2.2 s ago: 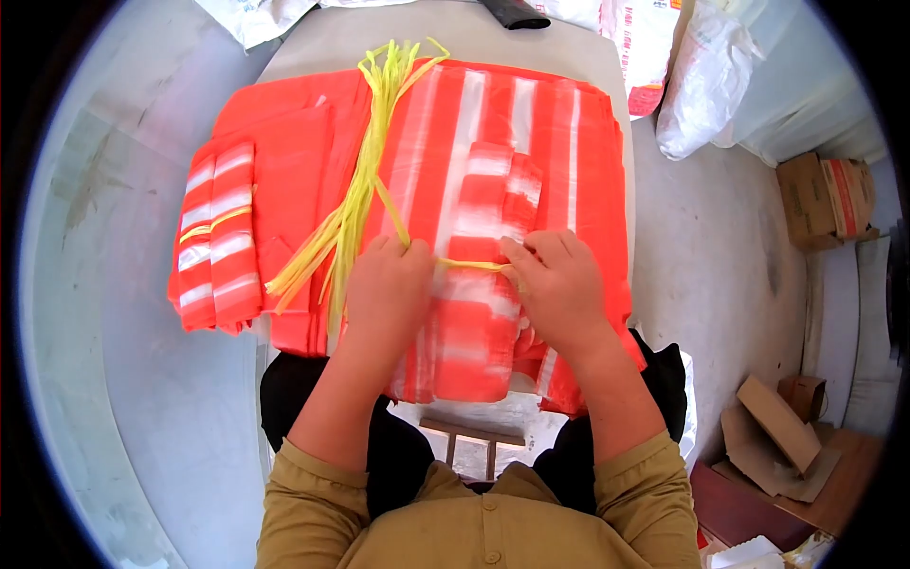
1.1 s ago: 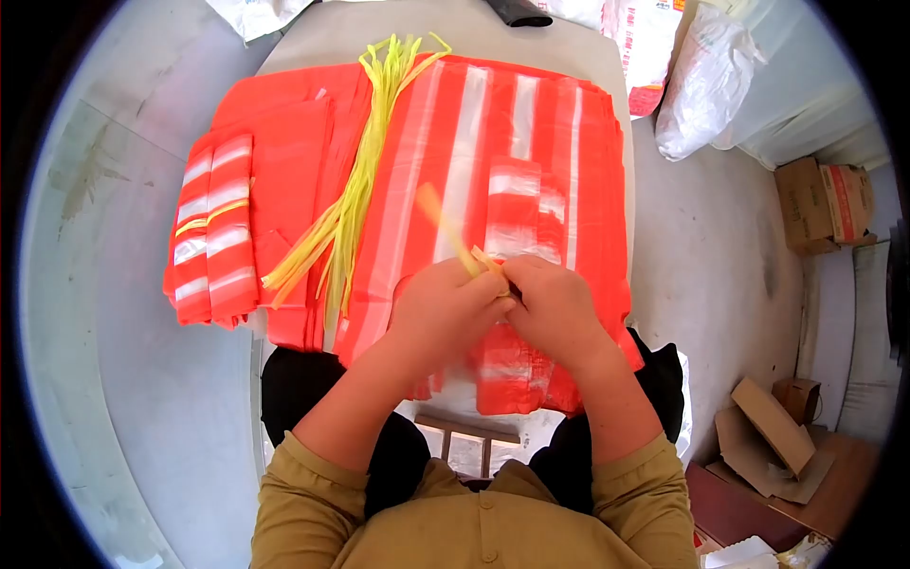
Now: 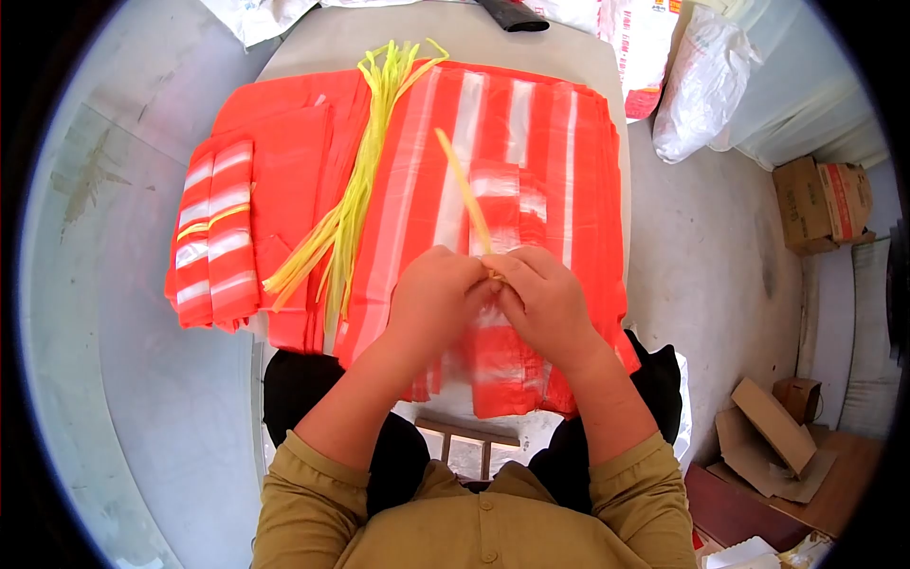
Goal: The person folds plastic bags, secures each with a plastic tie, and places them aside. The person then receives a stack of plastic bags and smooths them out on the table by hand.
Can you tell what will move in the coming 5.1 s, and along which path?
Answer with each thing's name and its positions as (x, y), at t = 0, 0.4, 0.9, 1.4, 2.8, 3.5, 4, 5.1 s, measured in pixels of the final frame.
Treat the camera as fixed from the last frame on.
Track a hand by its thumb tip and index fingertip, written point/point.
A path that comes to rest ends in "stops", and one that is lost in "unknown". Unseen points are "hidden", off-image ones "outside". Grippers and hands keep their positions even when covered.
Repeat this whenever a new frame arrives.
folded red-and-white striped bag bundle: (508, 289) (506, 290) (505, 291) (506, 289) (534, 293) (219, 226) stops
single yellow plastic tie: (493, 272) (495, 276) (491, 286) (495, 288) (538, 289) (212, 213) stops
left hand: (493, 285)/(481, 278) (484, 283)/(478, 288) (479, 277)/(477, 283) (459, 279)/(453, 262) (497, 362)/(479, 284) (213, 273)/(198, 256) (199, 283)/(179, 261) (437, 325)/(450, 262)
right hand: (503, 285)/(489, 260) (504, 284)/(497, 263) (507, 295)/(500, 282) (546, 288)/(557, 240) (559, 256)/(601, 206) (546, 280)/(559, 196) (524, 289)/(519, 221) (492, 324)/(472, 289)

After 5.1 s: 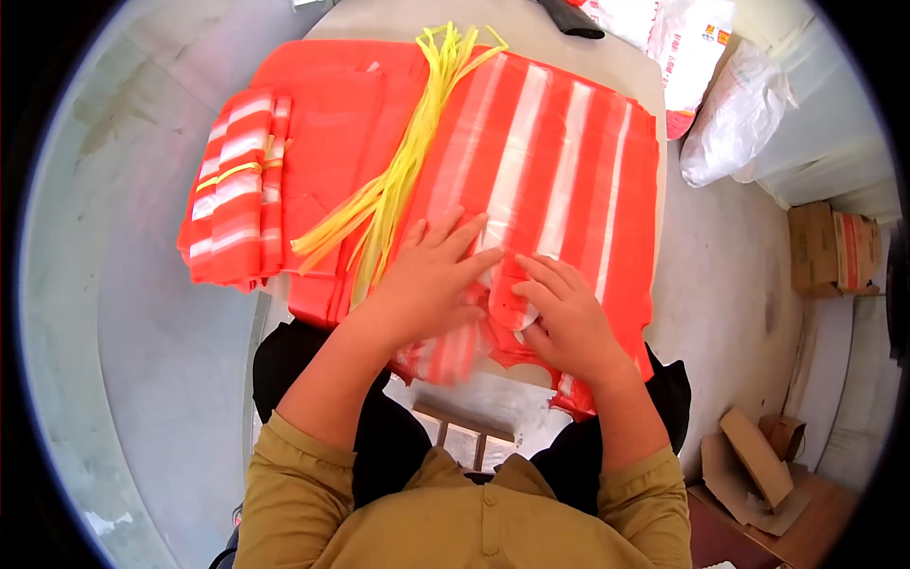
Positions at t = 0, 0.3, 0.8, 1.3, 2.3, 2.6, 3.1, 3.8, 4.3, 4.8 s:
small red plastic tab: (512, 303) (532, 272) (546, 266) hidden hidden hidden hidden hidden hidden hidden
stack of white and red plastic bags: hidden hidden hidden hidden (872, 354) (872, 354) (872, 354) (541, 230) (537, 221) (546, 213)
left hand: (475, 311)/(500, 249) (497, 296)/(509, 254) (477, 228)/(482, 210) (414, 204)/(430, 191) (457, 262)/(463, 212) (440, 254)/(439, 209) (367, 211)/(403, 194) (382, 247)/(396, 220) (369, 230)/(365, 210) (327, 195)/(327, 186)
right hand: (531, 317)/(518, 280) (551, 281)/(540, 271) (541, 277)/(535, 268) (553, 325)/(544, 295) (617, 336)/(649, 304) (623, 340)/(639, 318) (621, 343)/(627, 317) (634, 330)/(656, 292) (650, 322)/(670, 289) (704, 332)/(703, 298)

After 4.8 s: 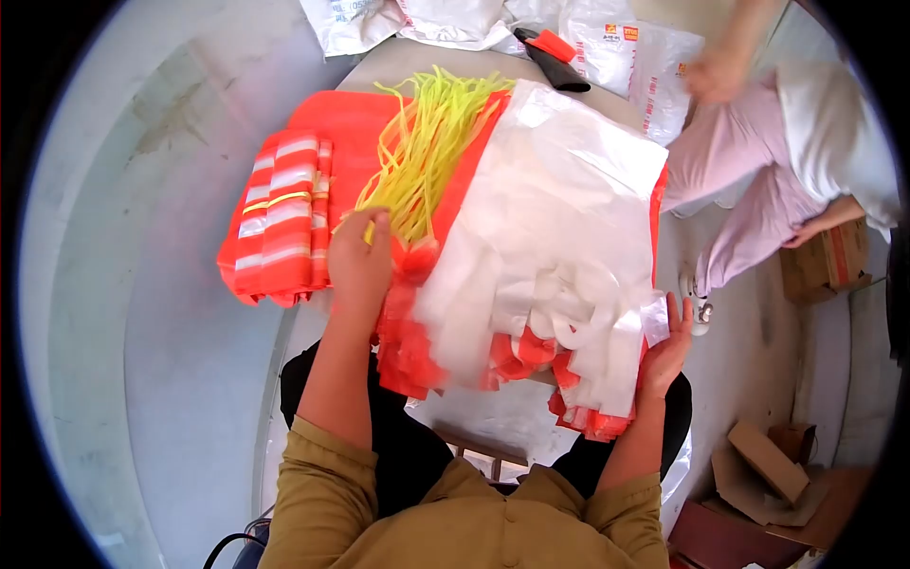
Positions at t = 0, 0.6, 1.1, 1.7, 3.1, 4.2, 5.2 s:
stack of white and red plastic bags: (547, 249) (547, 256) (545, 252) (557, 248) (543, 239) (560, 232) (547, 242)
bunch of yellow plastic ties: (422, 154) (426, 150) (418, 163) (406, 185) stops
left hand: (385, 216)/(380, 211) (427, 217)/(378, 177) (376, 243)/(368, 237) (454, 228)/(455, 194) (492, 298)/(485, 295) (496, 288)/(514, 259) (493, 453)/(495, 436)
right hand: (688, 320)/(685, 296) (704, 318)/(687, 291) (706, 322)/(688, 297) (710, 315)/(708, 295) (597, 314)/(594, 287) (594, 342)/(605, 297) (662, 397)/(666, 385)

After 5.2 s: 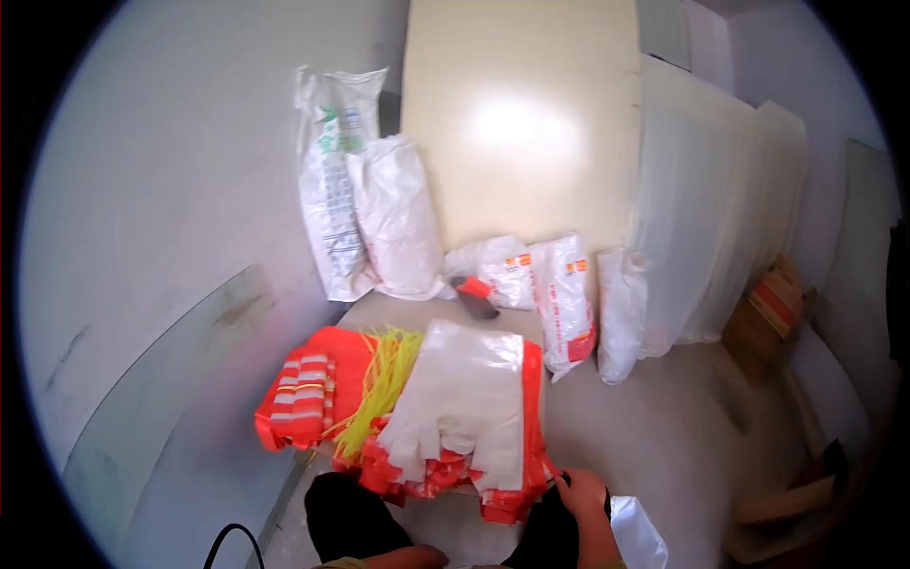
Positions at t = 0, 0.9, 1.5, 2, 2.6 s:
right hand: (556, 480)/(563, 475) (553, 480)/(561, 478) (550, 478)/(559, 476) (563, 490)/(571, 488) outside/(475, 563)

